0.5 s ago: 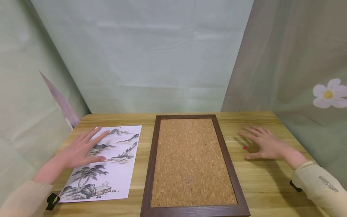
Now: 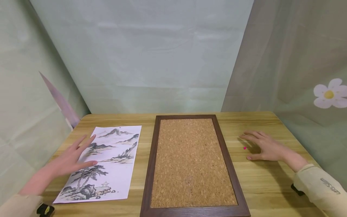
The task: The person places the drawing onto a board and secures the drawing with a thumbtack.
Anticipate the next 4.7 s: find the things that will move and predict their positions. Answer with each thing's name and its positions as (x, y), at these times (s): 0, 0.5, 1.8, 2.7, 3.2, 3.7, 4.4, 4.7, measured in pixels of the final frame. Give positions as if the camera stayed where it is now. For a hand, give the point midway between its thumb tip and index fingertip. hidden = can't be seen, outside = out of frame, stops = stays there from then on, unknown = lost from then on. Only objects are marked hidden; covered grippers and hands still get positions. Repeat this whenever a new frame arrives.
landscape drawing on white paper: (105, 160) (105, 160) (105, 160) (115, 149) (121, 142) stops
left hand: (89, 148) (79, 155) (71, 164) unknown
right hand: (238, 147) (239, 150) (238, 148) (238, 148) (237, 149) (214, 147) (196, 148) (190, 145)

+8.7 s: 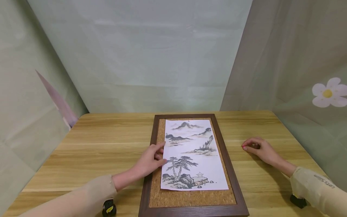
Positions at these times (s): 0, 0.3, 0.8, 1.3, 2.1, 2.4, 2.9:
small red thumbtack: (243, 146) (243, 146) (243, 146) (242, 146) (237, 144) (227, 137) hidden
left hand: (160, 152) (161, 154) (162, 156) (163, 158) (169, 169) (171, 174) unknown
right hand: (238, 148) (238, 148) (238, 148) (237, 148) (233, 145) (225, 138) unknown

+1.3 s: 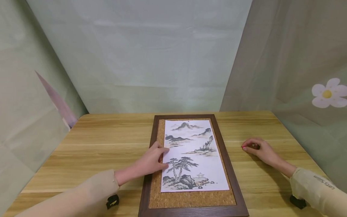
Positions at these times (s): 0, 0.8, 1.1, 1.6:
small red thumbtack: (243, 147) (238, 145) (229, 138) hidden
left hand: (163, 158) (169, 170) (171, 175) unknown
right hand: (237, 148) (233, 146) (225, 139) unknown

